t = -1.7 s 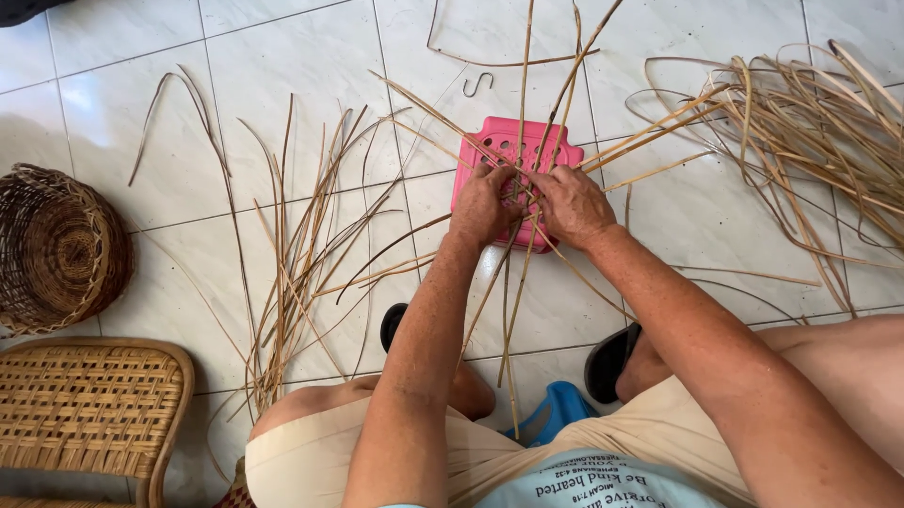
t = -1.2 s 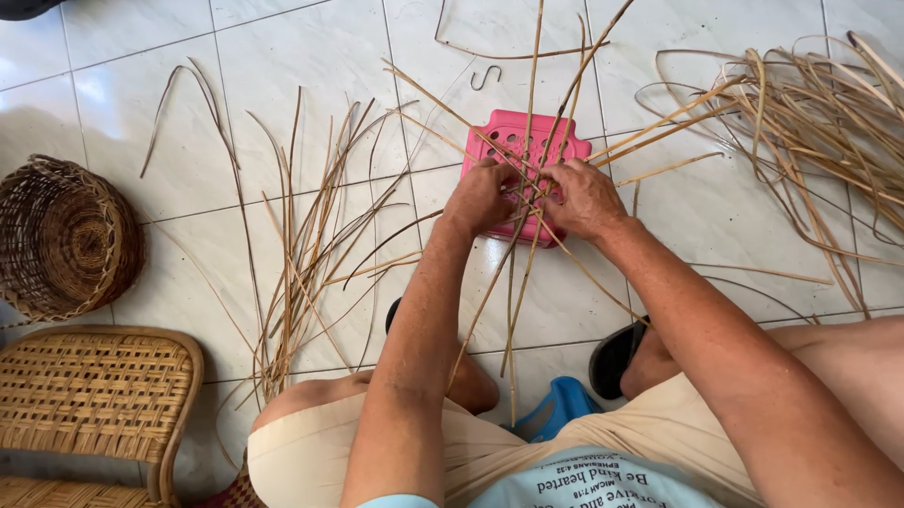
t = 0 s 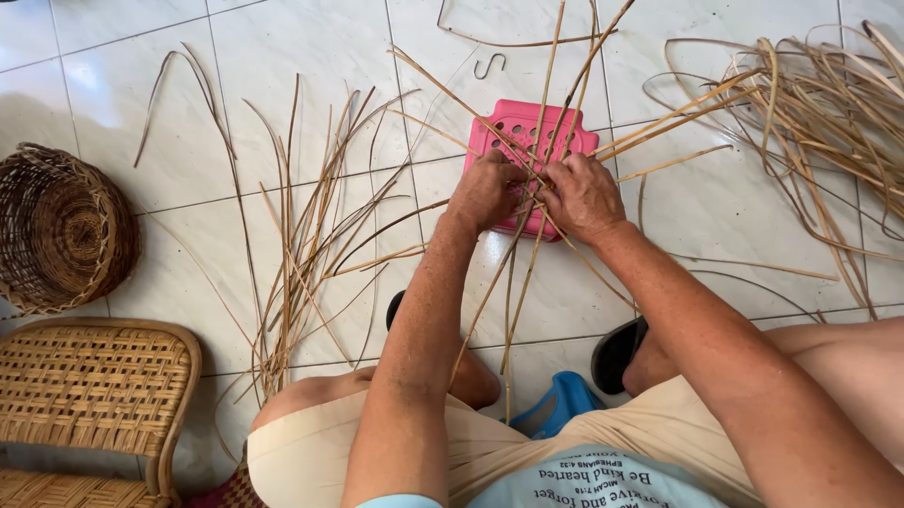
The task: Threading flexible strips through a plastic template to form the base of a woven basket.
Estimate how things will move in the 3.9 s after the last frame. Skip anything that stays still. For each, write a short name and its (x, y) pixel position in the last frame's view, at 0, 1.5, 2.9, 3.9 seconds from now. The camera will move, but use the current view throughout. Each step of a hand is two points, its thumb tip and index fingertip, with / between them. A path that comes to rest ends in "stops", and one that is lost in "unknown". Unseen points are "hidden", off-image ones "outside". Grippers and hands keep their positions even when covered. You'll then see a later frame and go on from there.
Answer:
star-shaped woven rattan base: (534, 185) (544, 189) (544, 185) (531, 205)
single thin rattan strip: hidden hidden (229, 242) (46, 263)
left hand: (520, 196)/(528, 179) (250, 205)/(244, 218) (253, 333)/(245, 319) (92, 294)/(60, 269)

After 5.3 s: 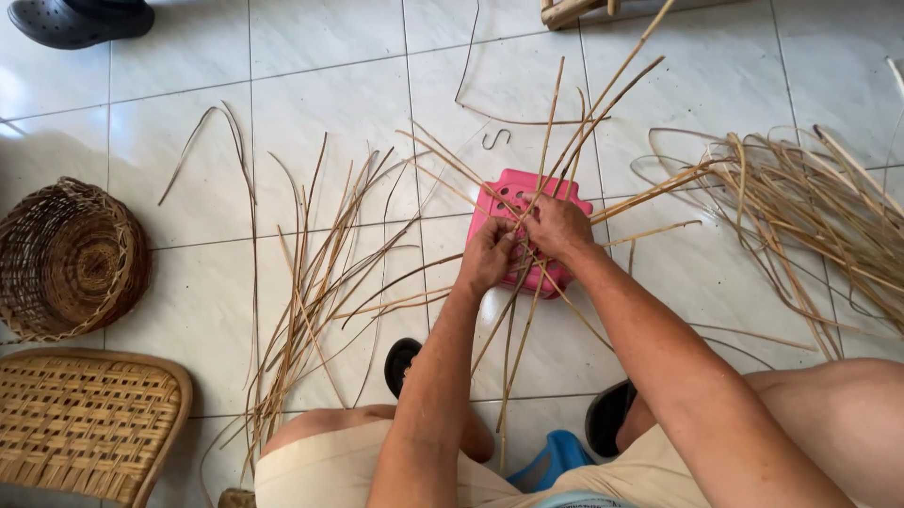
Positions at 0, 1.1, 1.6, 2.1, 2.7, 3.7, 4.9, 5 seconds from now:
star-shaped woven rattan base: (528, 243) (527, 241) (535, 234) (538, 237) (542, 235) (545, 233) (536, 234) (537, 236)
single thin rattan strip: (506, 209) (502, 192) (498, 186) (468, 187) (523, 159) hidden hidden hidden
left hand: (514, 235)/(520, 229) (501, 223)/(502, 217) (518, 228)/(526, 226) (458, 202)/(462, 188) (519, 181)/(523, 170) (527, 228)/(536, 207) (514, 225)/(524, 211) (515, 230)/(520, 219)
right hand: (525, 217)/(523, 201) (545, 211)/(543, 211) (549, 244)/(549, 212) (545, 247)/(552, 227) (548, 248)/(552, 226) (565, 180)/(576, 174) (561, 189)/(563, 186) (564, 193)/(562, 193)

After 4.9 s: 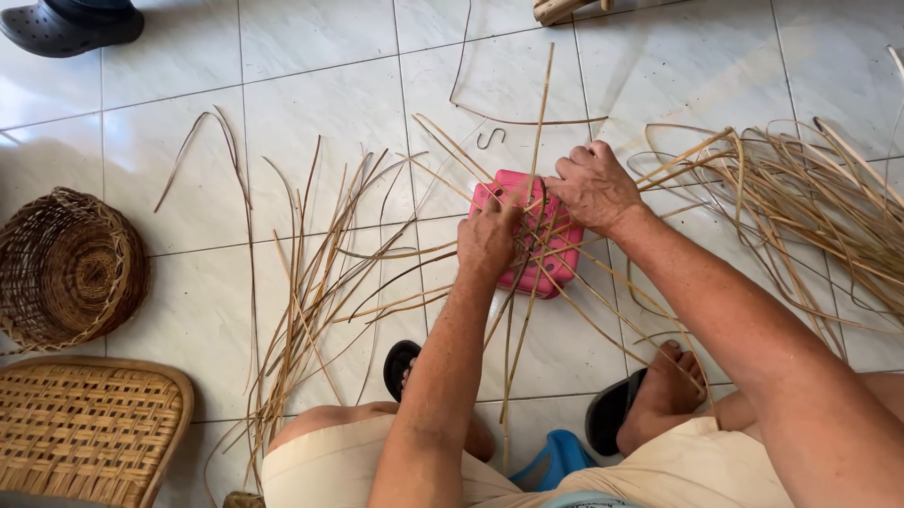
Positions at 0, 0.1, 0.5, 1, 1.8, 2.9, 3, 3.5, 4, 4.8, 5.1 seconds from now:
left hand: (510, 229)/(519, 214) (511, 234)/(516, 222) (525, 249)/(527, 222) stops
right hand: (557, 191)/(558, 188) (559, 196)/(558, 195) (566, 219)/(559, 219) (552, 229)/(555, 220) (552, 224)/(554, 224) (537, 239)/(532, 222) (536, 240)/(533, 223) (537, 228)/(539, 225) (540, 230)/(544, 231) (544, 256)/(531, 233) (547, 258)/(529, 234)

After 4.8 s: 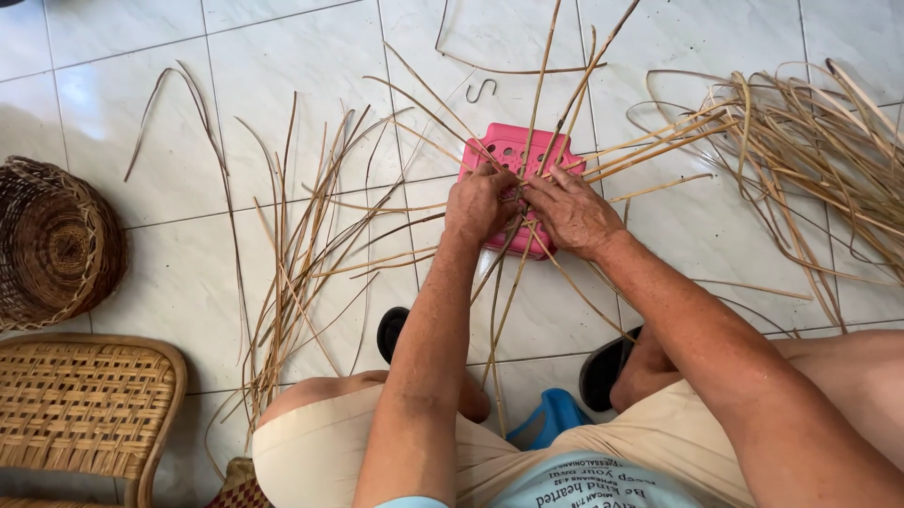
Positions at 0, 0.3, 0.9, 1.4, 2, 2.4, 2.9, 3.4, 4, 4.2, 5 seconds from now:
left hand: (517, 208)/(517, 185) (517, 208)/(514, 180) (493, 177)/(503, 174) (497, 199)/(506, 186) (489, 156)/(501, 139) (538, 151)/(539, 120) (544, 149)/(541, 123) (491, 187)/(477, 177) (536, 189)/(513, 157) (511, 193)/(516, 185) (517, 217)/(512, 194)

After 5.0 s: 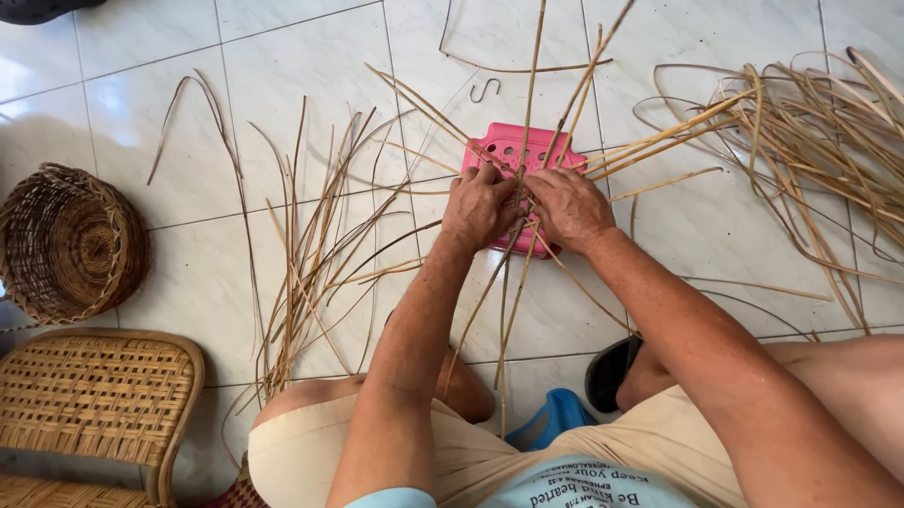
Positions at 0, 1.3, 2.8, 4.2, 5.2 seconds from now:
left hand: (517, 215)/(512, 192) (520, 214)/(522, 191) (522, 211)/(523, 189) (520, 211)/(514, 188) (527, 237)/(512, 185)
right hand: (535, 210)/(524, 182) (537, 209)/(535, 185) (534, 127)/(534, 114) (539, 193)/(523, 181) (568, 200)/(570, 181)

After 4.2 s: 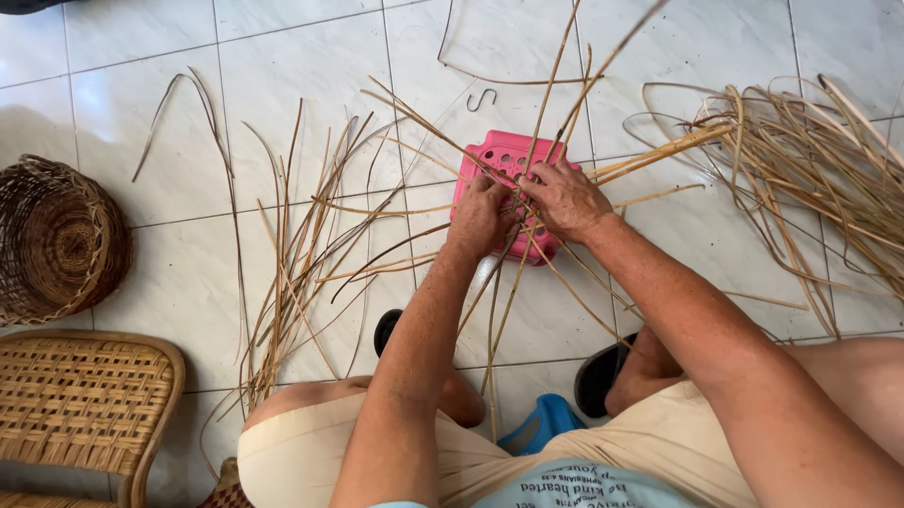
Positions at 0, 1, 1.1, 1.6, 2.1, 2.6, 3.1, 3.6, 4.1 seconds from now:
star-shaped woven rattan base: (524, 203) (529, 205) (529, 203) (523, 167) (514, 191) (514, 201) (515, 187) stops
left hand: (516, 218)/(511, 196) (524, 242)/(509, 191) (524, 241)/(511, 190) (496, 174)/(479, 128) (489, 218)/(484, 191) (507, 261)/(498, 186) (479, 207)/(475, 174) (505, 198)/(498, 171) (510, 198)/(502, 179)
right hand: (536, 200)/(520, 188) (563, 208)/(566, 190) (563, 213)/(563, 192) (548, 188)/(553, 166) (532, 241)/(521, 227) (529, 235)/(525, 190) (541, 206)/(533, 178) (532, 198)/(527, 169) (534, 188)/(522, 170)

